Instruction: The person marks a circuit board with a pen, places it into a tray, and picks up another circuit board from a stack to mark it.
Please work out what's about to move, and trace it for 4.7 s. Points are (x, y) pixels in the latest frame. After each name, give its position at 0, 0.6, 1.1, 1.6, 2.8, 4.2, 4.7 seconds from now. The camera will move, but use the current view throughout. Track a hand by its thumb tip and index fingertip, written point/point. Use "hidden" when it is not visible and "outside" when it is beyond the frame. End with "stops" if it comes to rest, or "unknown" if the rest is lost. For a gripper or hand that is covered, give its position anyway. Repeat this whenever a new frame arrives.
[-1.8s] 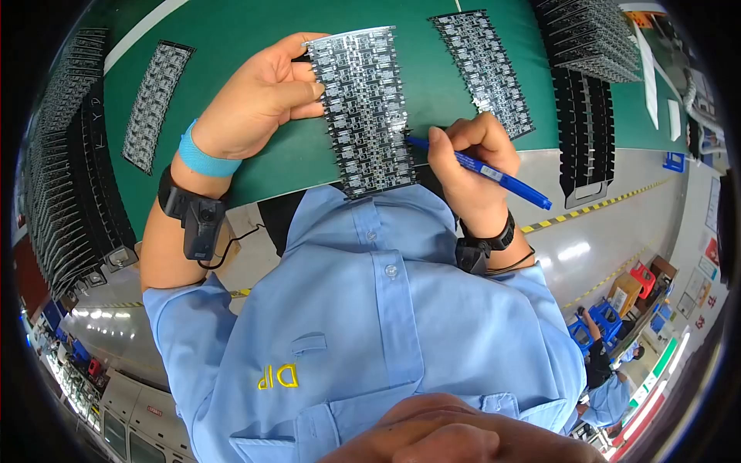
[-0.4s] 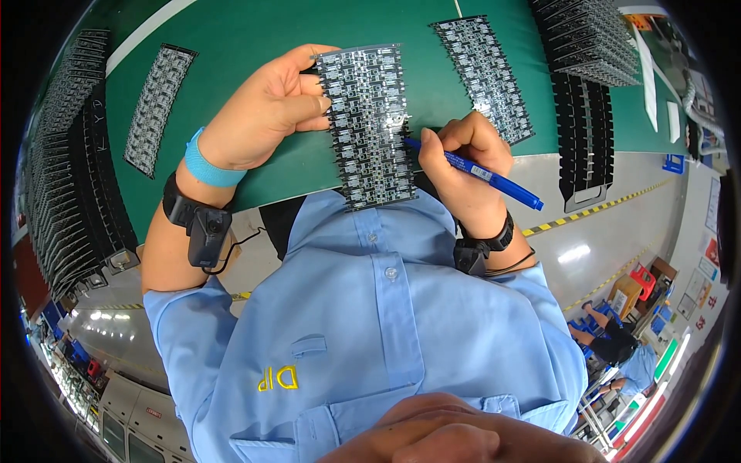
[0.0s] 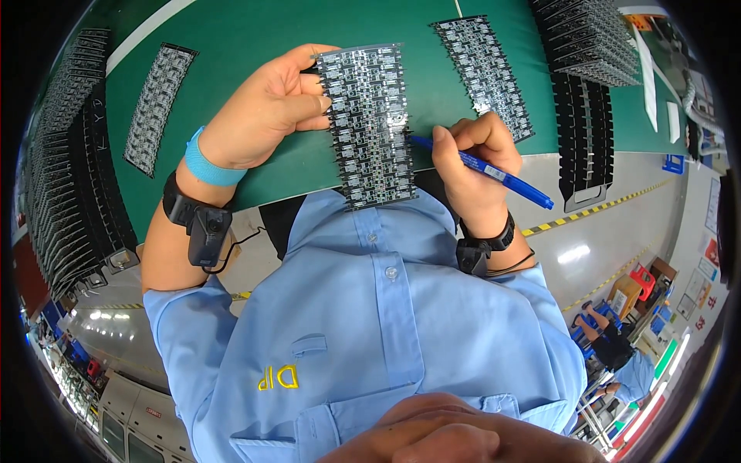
blue marker pen: (484, 169) (479, 165) (476, 162) (483, 165) (481, 157) hidden (491, 148)
black circuit board panel: (368, 127) (369, 130) (369, 130) (370, 137) (370, 137) (372, 145) (372, 145)
left hand: (329, 100)/(350, 56) (333, 104)/(356, 59) (330, 105)/(355, 58) (335, 104)/(357, 70) (336, 104)/(361, 69) (338, 120)/(366, 75) (339, 118)/(364, 76)

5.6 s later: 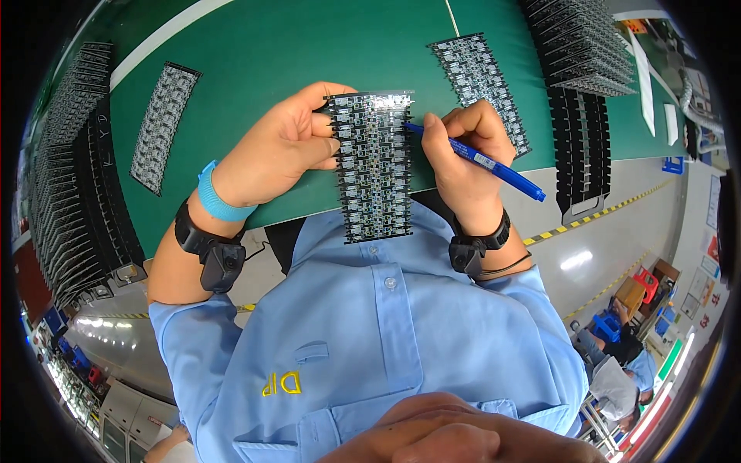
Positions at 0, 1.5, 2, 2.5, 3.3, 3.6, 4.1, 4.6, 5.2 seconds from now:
blue marker pen: (478, 159) (481, 146) (478, 146) (531, 170) (530, 145) (415, 116) (453, 127) (453, 153) (615, 170)
black circuit board panel: (373, 167) (373, 168) (374, 168) (373, 168) (353, 100) (349, 88) (382, 101) (386, 124) (589, 122)
black circuit board panel: (483, 94) (483, 94) (483, 94) (481, 94) (491, 64) (359, 83) (382, 84) (382, 111) (573, 106)
left hand: (339, 139)/(366, 100) (345, 140)/(368, 99) (343, 143)/(369, 99) (338, 138)/(364, 98) (296, 52)/(325, 42) (288, 44)/(322, 36) (321, 75)/(330, 54) (341, 110)/(345, 89) (328, 109)/(326, 63)
right hand: (426, 119)/(450, 136) (430, 103)/(453, 124) (427, 103)/(451, 125) (489, 115)/(504, 131) (522, 120)/(538, 131) (413, 97)/(427, 104) (442, 100)/(463, 112) (441, 126)/(466, 129) (617, 152)/(626, 146)

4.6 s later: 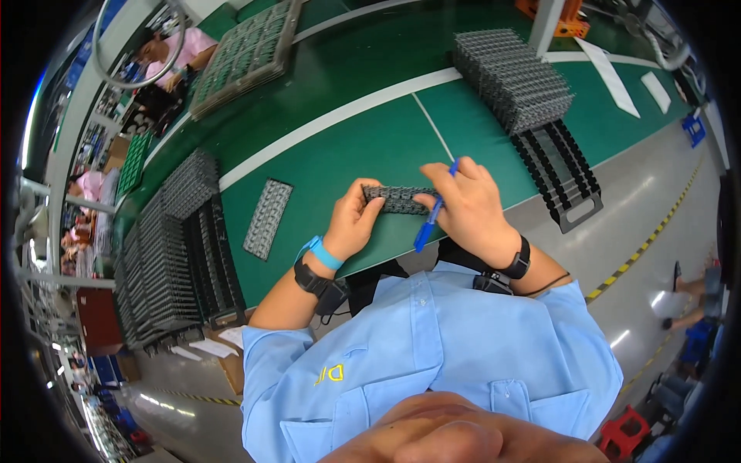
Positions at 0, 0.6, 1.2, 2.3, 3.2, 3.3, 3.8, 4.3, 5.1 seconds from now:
blue marker pen: (439, 204) (553, 163) (564, 131) (577, 149) (459, 190) (464, 194) (473, 196) (437, 189) (431, 191)
black circuit board panel: (405, 203) (513, 146) (537, 128) hidden hidden hidden hidden hidden hidden
black circuit board panel: (405, 198) (511, 143) (533, 126) hidden hidden hidden hidden hidden hidden
black circuit board panel: hidden hidden hidden hidden (395, 219) (411, 219) (420, 225) (415, 219) (416, 219)
left hand: (382, 203)/(382, 190) (372, 201)/(366, 175) (362, 194)/(360, 173) (334, 193)/(319, 168) (363, 221)/(394, 189) (375, 208)/(403, 183) (403, 204)/(408, 185) stops
right hand: (429, 191)/(439, 187) (549, 150)/(548, 141) (560, 121)/(563, 118) (578, 133)/(574, 110) (414, 175)/(414, 159) (417, 178)/(414, 166) (423, 180)/(418, 170) (396, 191)/(406, 185) (394, 184)/(413, 184)

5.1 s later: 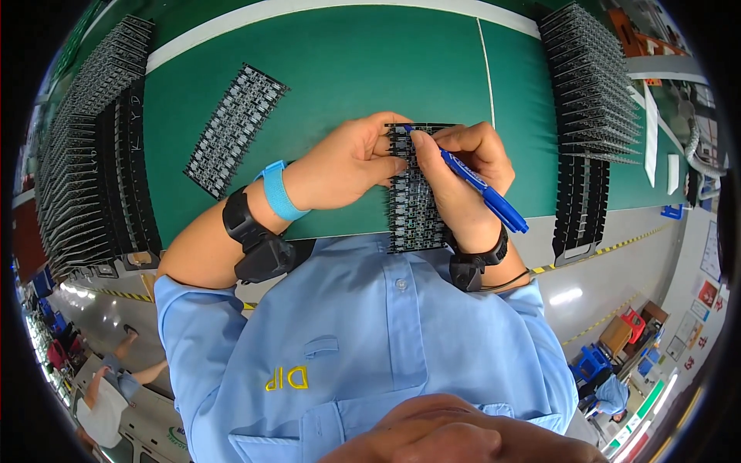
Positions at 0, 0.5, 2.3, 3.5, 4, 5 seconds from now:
blue marker pen: (467, 175) (468, 176) (468, 176) (468, 187) (465, 187) (466, 199)
left hand: (409, 164)/(421, 129) (408, 163)/(419, 129) (409, 165)/(423, 127) (401, 167)/(422, 128) (398, 167)/(420, 128) (392, 164)/(421, 127)
right hand: (416, 136)/(445, 151) (419, 134)/(445, 156) (419, 132)/(447, 154) (423, 148)/(448, 167) (419, 147)/(444, 165) (421, 158)/(445, 176)

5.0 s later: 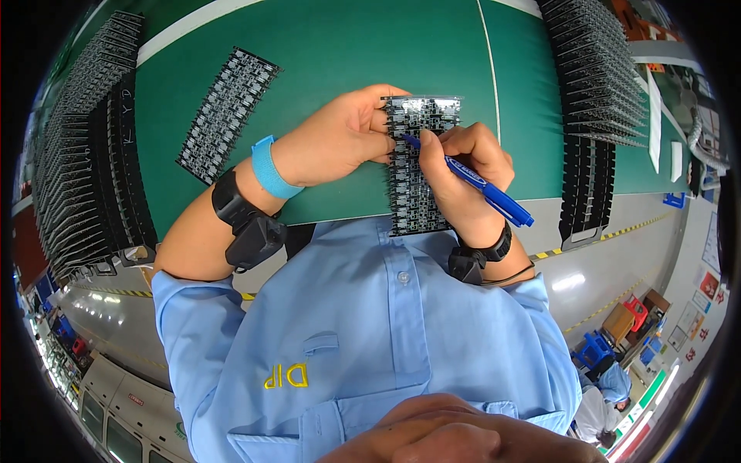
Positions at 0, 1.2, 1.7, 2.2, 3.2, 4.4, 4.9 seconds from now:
blue marker pen: (471, 178) (476, 185) (469, 188) (465, 186) (467, 202) (466, 213) (463, 210)
right hand: (423, 136)/(449, 154) (427, 145)/(455, 163) (421, 148)/(447, 166) (418, 148)/(443, 163) (421, 162)/(448, 180) (421, 174)/(447, 190) (418, 174)/(443, 190)

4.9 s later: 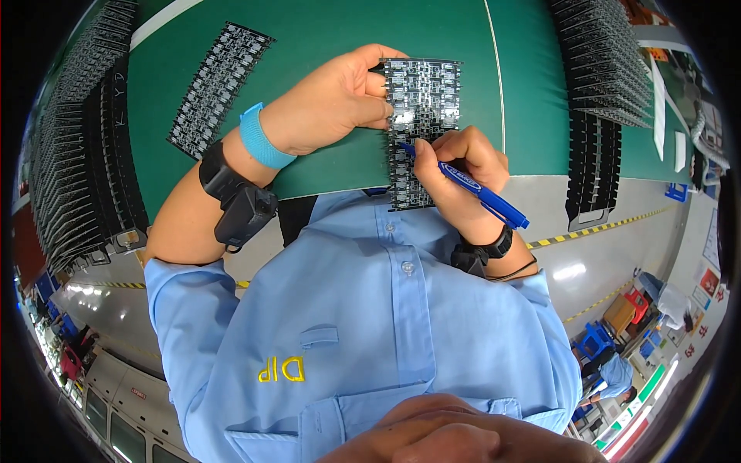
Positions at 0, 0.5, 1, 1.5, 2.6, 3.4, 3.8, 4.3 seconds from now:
blue marker pen: (467, 183) (476, 184) (468, 199) (465, 196) (467, 184) stops
black circuit board panel: (421, 134) (421, 134) (421, 134) (421, 133) (417, 106) stops
left hand: (392, 107)/(418, 71) (392, 106)/(418, 69) (394, 105)/(420, 66) (393, 105)/(420, 68) (387, 78)/(402, 35) stops

